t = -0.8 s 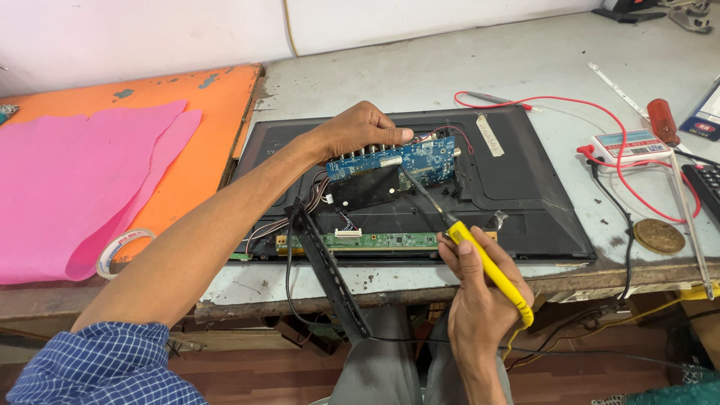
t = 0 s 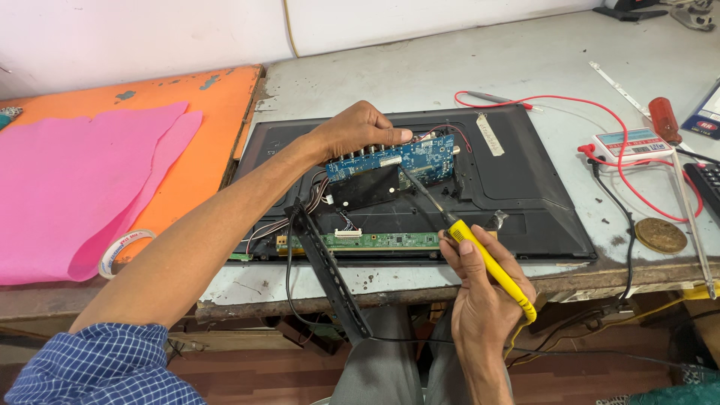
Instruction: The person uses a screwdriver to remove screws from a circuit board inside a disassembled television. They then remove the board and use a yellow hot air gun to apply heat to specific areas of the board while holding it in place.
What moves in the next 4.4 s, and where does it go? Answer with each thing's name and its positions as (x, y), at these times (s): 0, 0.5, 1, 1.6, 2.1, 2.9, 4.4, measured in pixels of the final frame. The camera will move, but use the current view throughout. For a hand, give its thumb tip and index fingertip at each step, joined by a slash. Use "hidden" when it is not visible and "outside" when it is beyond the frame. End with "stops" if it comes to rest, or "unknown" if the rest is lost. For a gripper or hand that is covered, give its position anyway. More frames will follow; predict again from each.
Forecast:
yellow-handled soldering iron: (474, 246) (482, 242) (479, 241) (475, 243) (473, 245) (475, 245) (513, 269)
right hand: (468, 243)/(471, 226) (487, 236)/(482, 222) (485, 238)/(480, 223) (474, 240)/(475, 226) (471, 241)/(472, 227) (471, 242)/(474, 228) (516, 264)/(517, 252)

